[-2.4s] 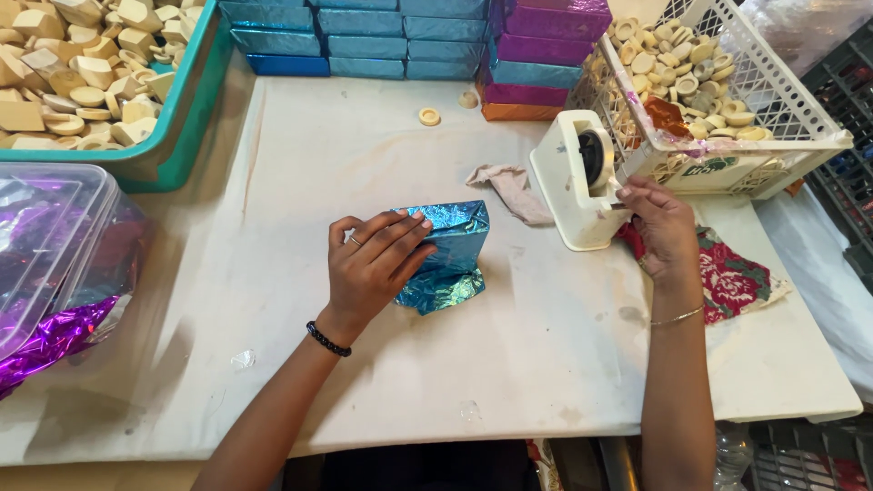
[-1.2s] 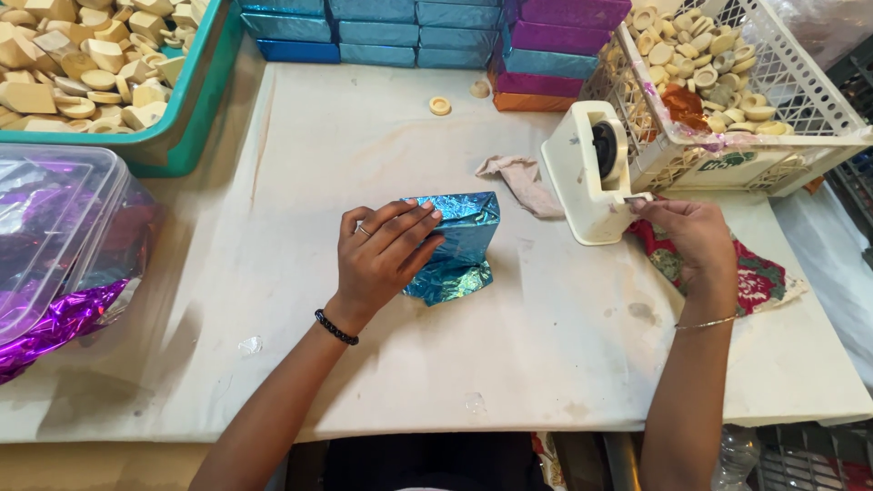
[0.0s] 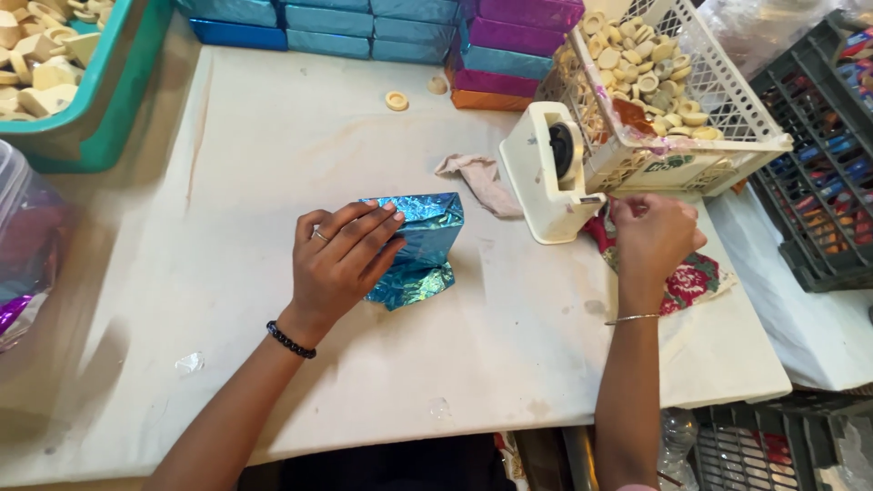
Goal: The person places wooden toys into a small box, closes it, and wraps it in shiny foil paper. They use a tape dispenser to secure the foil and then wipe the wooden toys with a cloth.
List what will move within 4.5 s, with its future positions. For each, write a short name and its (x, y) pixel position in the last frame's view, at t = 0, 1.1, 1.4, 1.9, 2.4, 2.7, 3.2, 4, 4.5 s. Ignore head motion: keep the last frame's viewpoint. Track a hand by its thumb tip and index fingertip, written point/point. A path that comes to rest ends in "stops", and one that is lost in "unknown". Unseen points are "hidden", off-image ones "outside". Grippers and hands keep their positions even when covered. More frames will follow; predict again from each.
right hand: (615, 207)/(623, 205) (581, 186)/(588, 165) (556, 179)/(555, 161) (405, 177)/(398, 154) (406, 189)/(418, 164) (415, 223)/(423, 167) (411, 229)/(412, 182) (413, 223)/(414, 182) (415, 227)/(419, 190)

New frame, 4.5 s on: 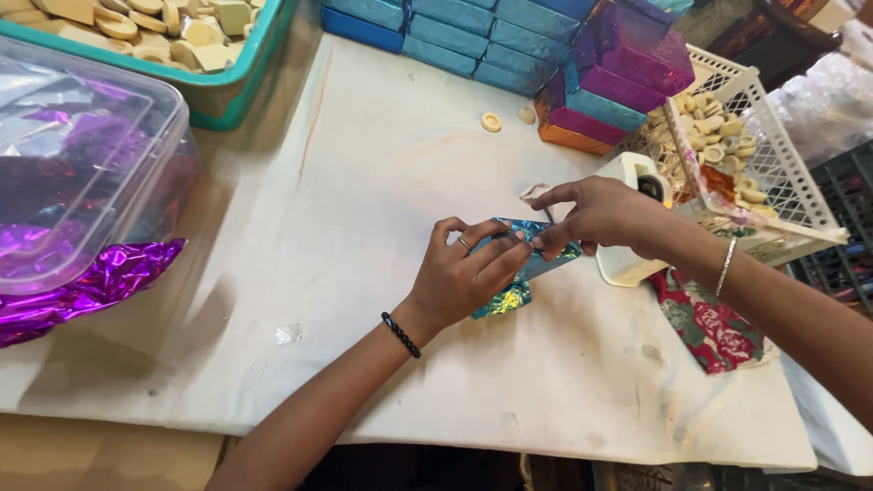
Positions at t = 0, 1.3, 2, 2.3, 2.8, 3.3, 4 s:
blue foil-wrapped box: (524, 261) (481, 203) (484, 209) (483, 211) (486, 211) (490, 213) (495, 216)
left hand: (516, 263)/(524, 246) (484, 237)/(449, 182) (455, 259)/(455, 235) (453, 263)/(453, 238) (462, 259)/(473, 223) (468, 267)/(471, 265) (494, 265)/(502, 225)
right hand: (535, 247)/(534, 213) (548, 252)/(541, 239) (509, 273)/(515, 266) (512, 296)/(527, 289) (504, 269)/(501, 236) (508, 254)/(499, 242) (506, 266)/(504, 255)

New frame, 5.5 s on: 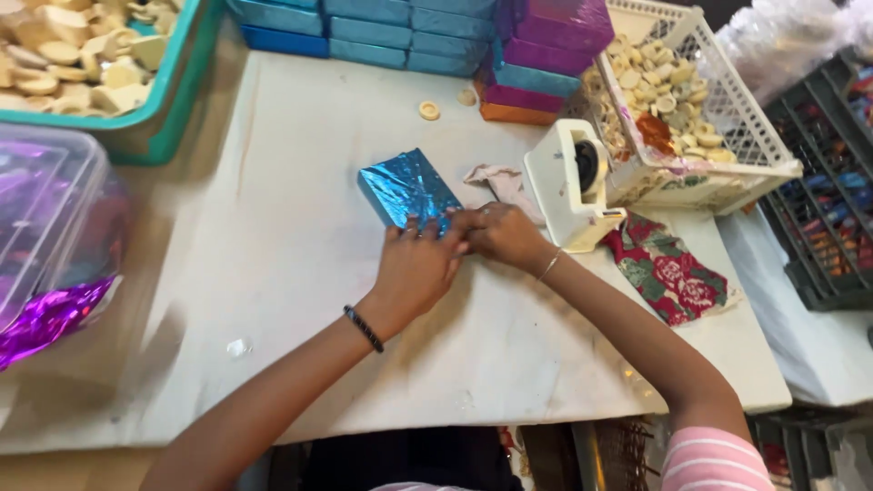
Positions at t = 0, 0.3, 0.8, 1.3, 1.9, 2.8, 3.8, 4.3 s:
blue foil-wrapped box: (413, 196) (430, 212) (430, 201) (429, 200) (442, 197) (462, 212) (458, 214) (449, 227)
left hand: (453, 251)/(447, 217) (423, 173)/(423, 146) (424, 168)/(413, 168) (406, 205)/(385, 217) (415, 233)/(402, 177) (425, 255)/(423, 197) (439, 250)/(432, 202) (453, 251)/(428, 191)
right hand: (467, 248)/(465, 241) (496, 243)/(469, 234) (422, 244)/(413, 226) (466, 201)/(462, 181) (489, 220)/(510, 141) (485, 154)/(467, 142) (477, 263)/(484, 149) (452, 247)/(467, 175)

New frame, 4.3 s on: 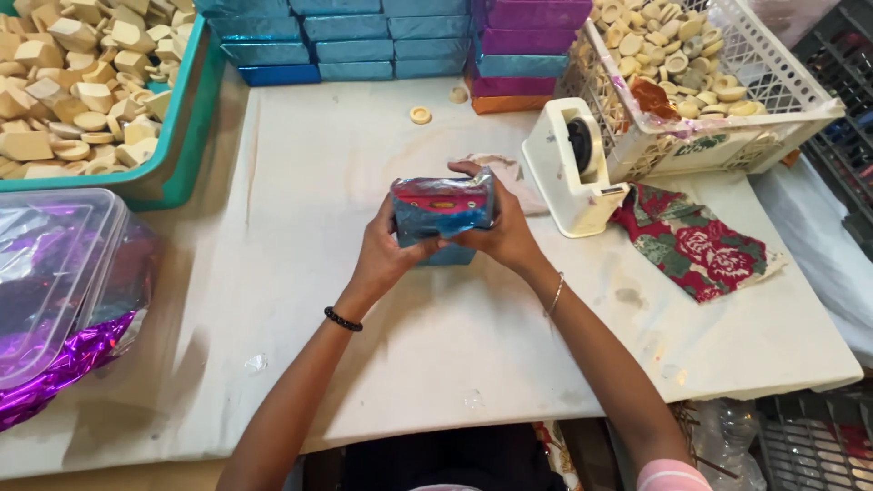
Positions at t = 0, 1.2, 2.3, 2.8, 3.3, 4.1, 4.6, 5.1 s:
blue foil-wrapped box: (442, 220) (437, 213) (437, 204) (429, 202) (420, 209) (429, 204) (426, 200) (433, 198)
left hand: (448, 243)/(419, 186) (412, 180)/(423, 189) (440, 258)/(441, 200) (451, 241)/(445, 196) (458, 230)/(442, 191) (454, 229)/(443, 195) (454, 227)/(445, 194) (453, 225)/(437, 189)
right hand: (447, 239)/(455, 165) (452, 194)/(452, 188) (467, 173)/(467, 162) (501, 152)/(481, 150) (487, 222)/(474, 171) (482, 181)/(468, 151) (449, 157)/(444, 142) (471, 191)/(463, 183)

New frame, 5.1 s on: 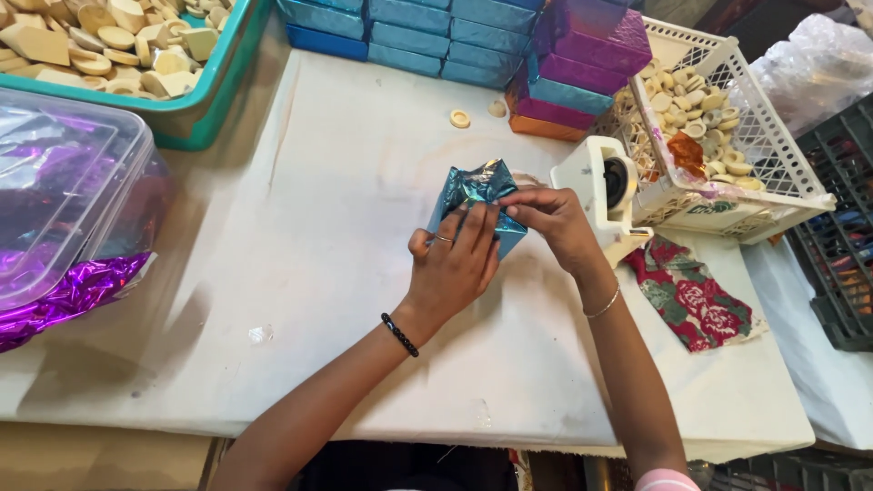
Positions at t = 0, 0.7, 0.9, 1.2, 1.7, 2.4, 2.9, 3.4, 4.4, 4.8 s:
blue foil-wrapped box: (477, 211) (473, 225) (478, 224) (486, 224) (480, 227) (479, 232) (480, 234) (492, 234) (487, 227) (485, 225)
left hand: (495, 242)/(492, 204) (425, 190)/(457, 191) (427, 192)/(457, 183) (443, 196)/(458, 189) (467, 196)/(471, 192) (467, 201)/(464, 194) (479, 211)/(479, 197) (476, 210)/(477, 211) (479, 234)/(475, 220) (477, 235)/(473, 219)
right hand: (512, 212)/(505, 203) (509, 215)/(498, 207) (510, 215)/(499, 207) (510, 215)/(499, 207) (513, 215)/(516, 180) (513, 212)/(509, 195) (507, 211)/(506, 201) (506, 221)/(508, 203) (672, 190)/(661, 187) (651, 210)/(639, 217)

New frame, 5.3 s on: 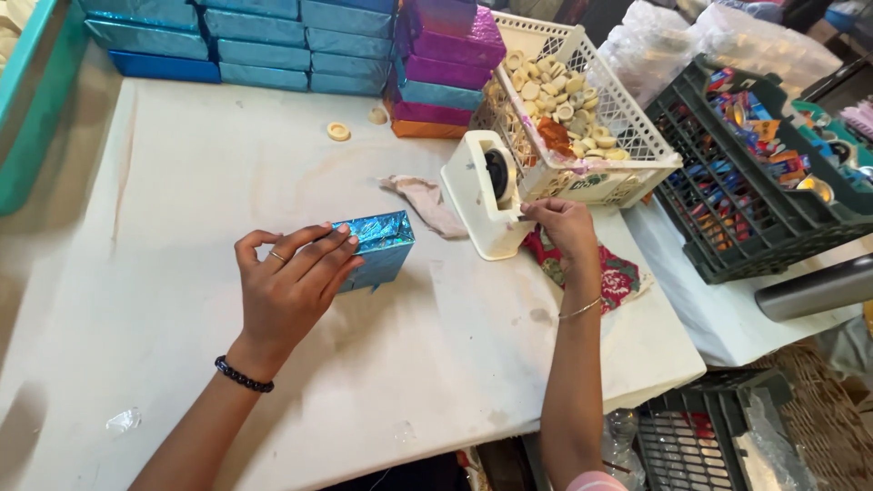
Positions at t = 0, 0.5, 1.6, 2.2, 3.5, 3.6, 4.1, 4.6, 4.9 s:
right hand: (525, 206)/(526, 210) (530, 212)/(527, 216) (523, 227)/(523, 231) (564, 191)/(573, 189) (366, 225)/(375, 144) (369, 229)/(372, 148) (376, 238)/(385, 174) (404, 266)/(389, 205) (410, 257)/(397, 209)

